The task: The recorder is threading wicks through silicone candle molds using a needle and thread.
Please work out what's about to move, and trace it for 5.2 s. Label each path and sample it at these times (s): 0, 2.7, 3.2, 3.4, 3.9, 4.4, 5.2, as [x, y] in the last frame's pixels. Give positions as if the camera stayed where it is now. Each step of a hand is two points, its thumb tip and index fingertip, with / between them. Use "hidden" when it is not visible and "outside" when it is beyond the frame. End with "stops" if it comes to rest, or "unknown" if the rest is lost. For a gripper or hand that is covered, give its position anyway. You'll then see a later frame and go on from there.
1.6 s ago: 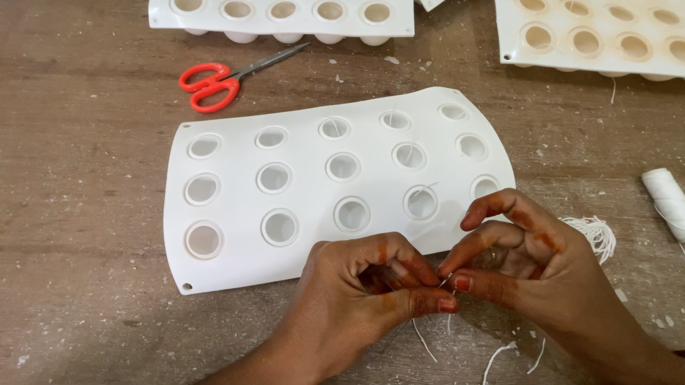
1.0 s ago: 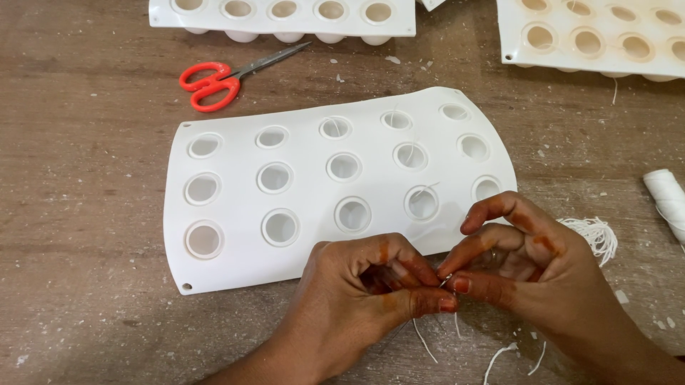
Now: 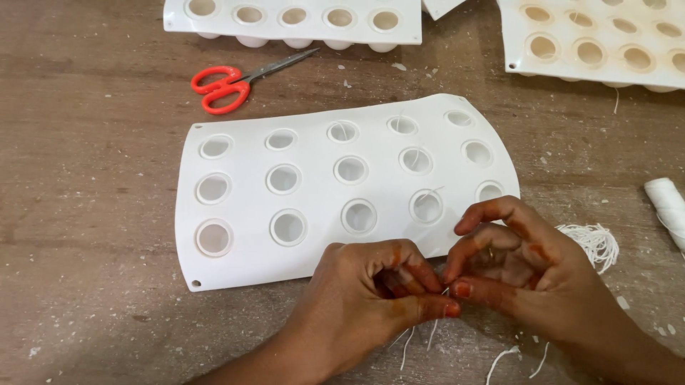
white silicone candle mold: [349, 180] [380, 187] [381, 189] [382, 189] [382, 189] [385, 191] [394, 192]
long metal needle: [444, 293] hidden hidden hidden [449, 294] [438, 283] [432, 281]
short white wick: [433, 329] hidden hidden hidden [447, 317] [438, 319] [420, 318]
left hand: [449, 307]/[434, 298] [359, 211]/[359, 168] [357, 212]/[361, 177] [357, 213]/[361, 174] [357, 214]/[366, 158] [360, 223]/[368, 161] [366, 236]/[389, 173]

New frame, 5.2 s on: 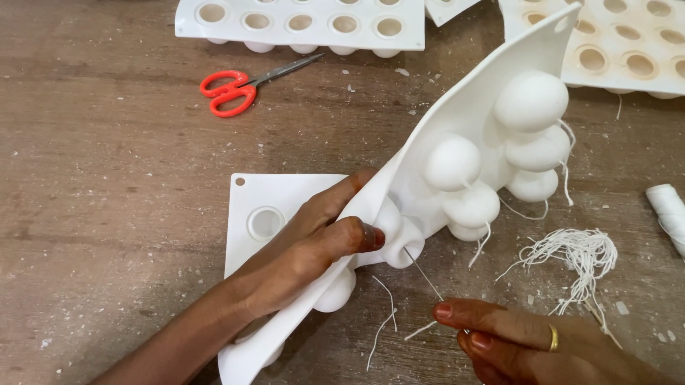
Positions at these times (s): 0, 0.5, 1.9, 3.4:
white silicone candle mold: [398, 203] [403, 209] [362, 263] [369, 258]
long metal needle: [437, 292] [424, 279] hidden [399, 218]
short white wick: [424, 328] [426, 313] hidden [382, 360]
left hand: [368, 246]/[395, 184] [372, 254]/[404, 206] [394, 250]/[423, 225] [381, 277]/[390, 192]
right hand: [478, 332]/[457, 318] [476, 362]/[465, 321] [422, 360]/[421, 305] [418, 222]/[410, 208]

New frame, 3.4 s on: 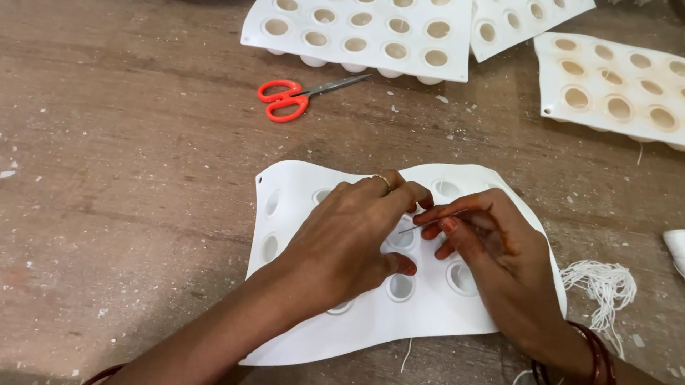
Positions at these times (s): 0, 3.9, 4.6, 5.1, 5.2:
white silicone candle mold: [400, 257] [397, 237] [362, 191] [374, 179] [374, 179]
long metal needle: [430, 222] [528, 239] [513, 233] [499, 227] [494, 237]
short white wick: [408, 351] [384, 164] stops
left hand: [410, 275]/[425, 198] [381, 153]/[381, 143] [316, 115]/[318, 102] [475, 288]/[495, 276] [481, 301]/[496, 290]
right hand: [449, 228]/[440, 215] [611, 201]/[579, 220] [607, 194]/[585, 201] [528, 216]/[514, 213] [516, 223]/[503, 223]

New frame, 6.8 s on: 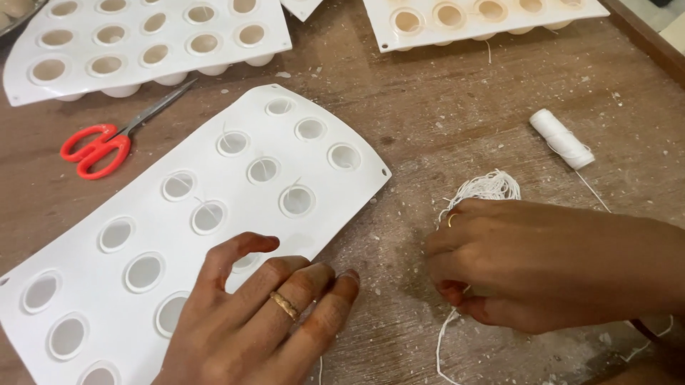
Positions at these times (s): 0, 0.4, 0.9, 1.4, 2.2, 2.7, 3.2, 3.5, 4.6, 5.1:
long metal needle: hidden hidden hidden hidden hidden hidden [333, 282] [349, 309] hidden hidden
short white wick: [467, 290] [389, 303] [376, 285] [368, 304] [373, 288] [376, 264] [378, 246] [376, 253] [381, 301] [363, 277]
left hand: [338, 306]/[347, 277] [396, 343]/[362, 295] [355, 303]/[357, 285] [355, 302]/[352, 278] [352, 295]/[350, 276] [346, 286]/[337, 275] [339, 277]/[335, 233] [349, 288]/[342, 235] [329, 284]/[347, 254] [329, 298]/[338, 248]
right hand: [470, 306]/[480, 303] [413, 308]/[411, 287] [407, 304]/[396, 280] [398, 305]/[379, 276] [389, 315]/[364, 266] [397, 281]/[389, 270] [399, 254]/[388, 240] [395, 257]/[390, 250] [384, 281]/[366, 262] [391, 276]/[382, 268]

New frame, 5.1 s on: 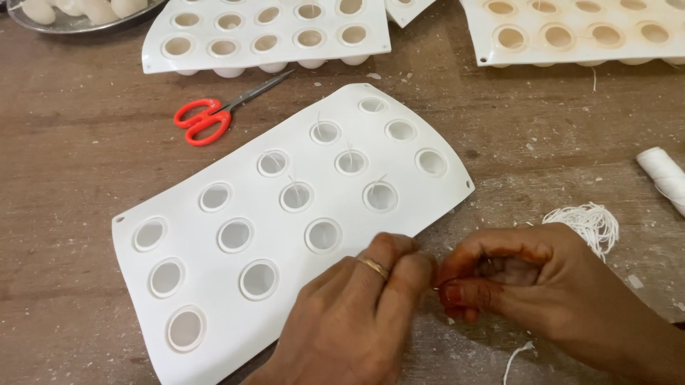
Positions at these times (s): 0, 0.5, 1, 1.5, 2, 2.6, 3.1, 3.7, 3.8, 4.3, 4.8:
long metal needle: hidden [437, 275] [437, 270] [435, 270] [433, 271] [434, 272] [435, 272] [437, 284] [435, 279] [429, 282] [434, 290]
short white wick: [437, 289] [458, 287] [462, 290] [460, 289] [459, 290] [461, 292] [462, 290] [443, 298] [445, 290] [451, 294] [446, 280]
left hand: [401, 303]/[420, 255] [425, 290]/[415, 247] [415, 287]/[410, 250] [409, 288]/[410, 249] [407, 290]/[410, 250] [401, 291]/[408, 251] [401, 293]/[410, 253] [427, 300]/[421, 267] [421, 303]/[419, 268] [413, 304]/[417, 263] [413, 313]/[420, 271]
right hand: [459, 295]/[449, 286] [458, 274]/[450, 261] [462, 276]/[452, 261] [461, 279]/[453, 261] [462, 279]/[452, 261] [463, 278]/[453, 260] [462, 278]/[455, 259] [465, 285]/[451, 263] [475, 270]/[458, 249] [460, 279]/[444, 260] [471, 268]/[456, 253]

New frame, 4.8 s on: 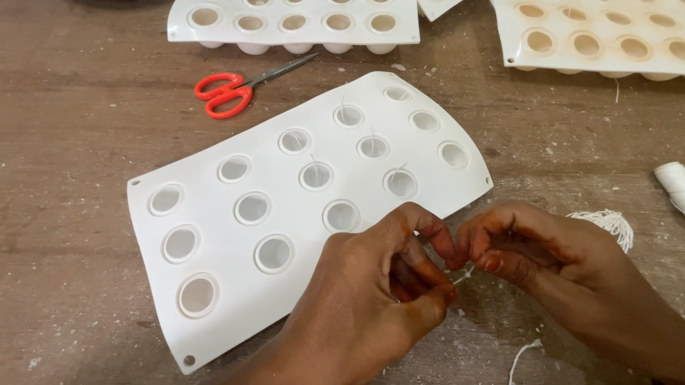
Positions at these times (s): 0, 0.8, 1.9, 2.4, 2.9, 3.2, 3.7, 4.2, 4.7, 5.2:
long metal needle: [458, 280] [442, 245] hidden hidden hidden hidden hidden hidden hidden hidden
short white wick: [467, 273] [451, 247] [456, 258] [462, 250] [460, 262] [457, 262] [447, 266] [461, 273] [453, 273] [448, 273]
left hand: [436, 301]/[444, 261] [432, 264]/[440, 236] [431, 275]/[426, 270] [429, 259]/[427, 245] [441, 288]/[441, 278] [435, 290]/[428, 277] [422, 294]/[416, 274] [420, 290]/[420, 263] [435, 302]/[439, 289] [425, 319]/[422, 300]
right hand: [489, 263]/[474, 248] [465, 278]/[454, 255] [485, 270]/[483, 222] [498, 262]/[498, 222] [488, 262]/[490, 224] [486, 264]/[465, 235] [488, 276]/[470, 254] [484, 271]/[472, 251] [482, 278]/[465, 254] [481, 277]/[467, 255]

